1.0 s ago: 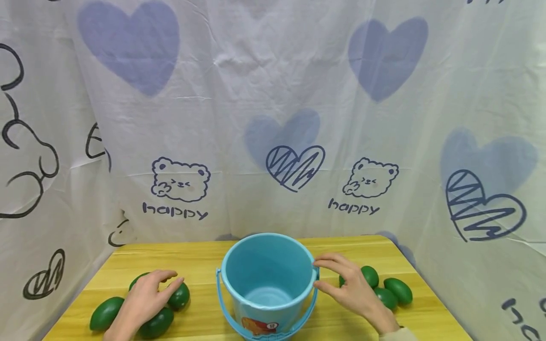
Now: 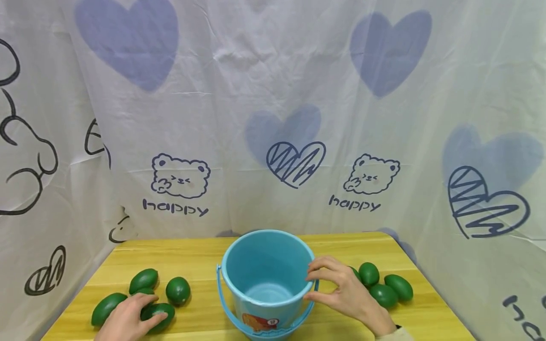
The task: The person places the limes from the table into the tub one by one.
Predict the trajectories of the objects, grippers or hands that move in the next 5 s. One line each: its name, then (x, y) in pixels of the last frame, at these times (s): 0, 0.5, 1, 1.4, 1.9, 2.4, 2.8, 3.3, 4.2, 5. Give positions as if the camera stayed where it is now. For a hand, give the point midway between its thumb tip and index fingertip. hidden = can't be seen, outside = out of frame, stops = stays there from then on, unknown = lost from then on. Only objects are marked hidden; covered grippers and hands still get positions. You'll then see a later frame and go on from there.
green lime: (157, 316) (160, 316) (160, 315) (160, 301) (163, 293) (175, 277) (188, 260) (212, 254) (233, 258) (236, 258)
left hand: (170, 302) (172, 309) (171, 309) (173, 293) (181, 283) (193, 262) (203, 249) (225, 246) (242, 251) (244, 252)

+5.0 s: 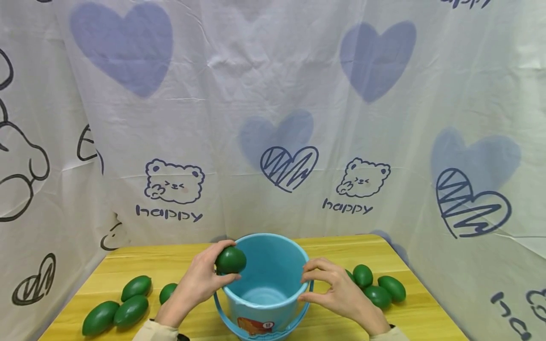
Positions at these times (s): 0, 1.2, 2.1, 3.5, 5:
green lime: (230, 260) hidden (246, 297) stops
left hand: (239, 255) (239, 257) (214, 252) (179, 275) (185, 283)

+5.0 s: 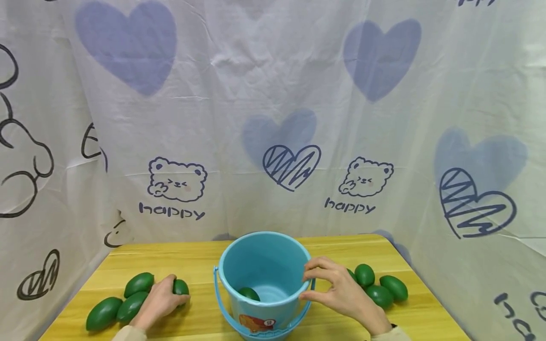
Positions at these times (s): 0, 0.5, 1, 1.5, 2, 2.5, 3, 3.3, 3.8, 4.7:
green lime: (178, 291) (180, 282) (178, 276) (178, 273) (179, 263) (191, 258) (204, 256) (210, 254) (220, 256) (231, 261)
left hand: (187, 281) (189, 275) (191, 267) (194, 261) (196, 250) (206, 244) (213, 242) (221, 241) (230, 246) (238, 252)

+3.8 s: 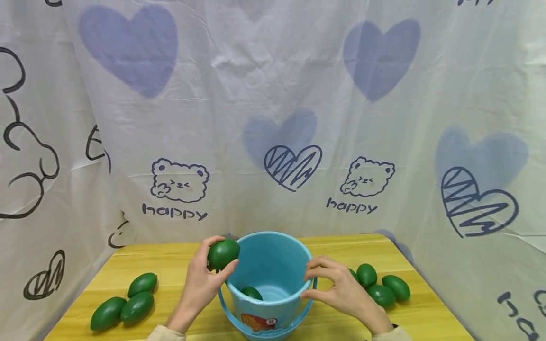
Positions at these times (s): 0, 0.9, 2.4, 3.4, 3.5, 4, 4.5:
left hand: (232, 245) (240, 252) (241, 255) (228, 253) (225, 254) (202, 262) (178, 272)

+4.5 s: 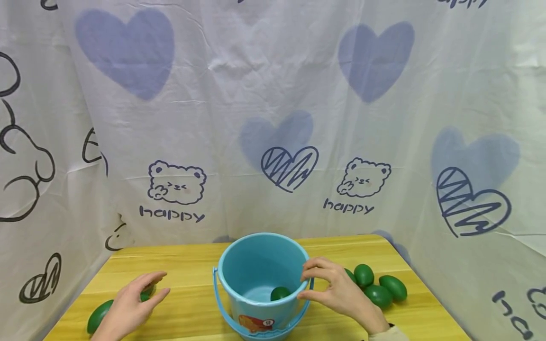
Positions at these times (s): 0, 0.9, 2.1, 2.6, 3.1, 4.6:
green lime: (100, 316) (100, 316) (106, 316) (102, 313) (100, 307) (142, 281)
left hand: (175, 273) (130, 278) (118, 302) (112, 298) (111, 294) (165, 270)

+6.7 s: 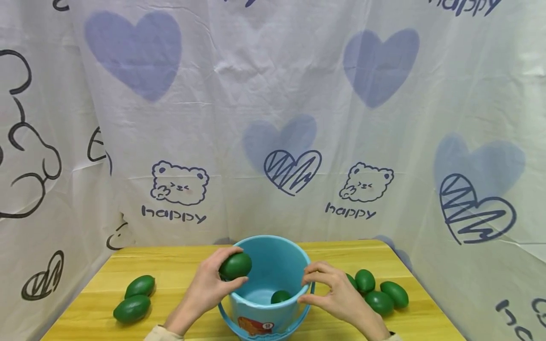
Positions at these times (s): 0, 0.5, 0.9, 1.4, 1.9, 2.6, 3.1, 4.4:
green lime: (235, 266) (237, 269) (259, 293) stops
left hand: (246, 260) (247, 260) (247, 262) (246, 264) (238, 261) (220, 263) (208, 267) (151, 278)

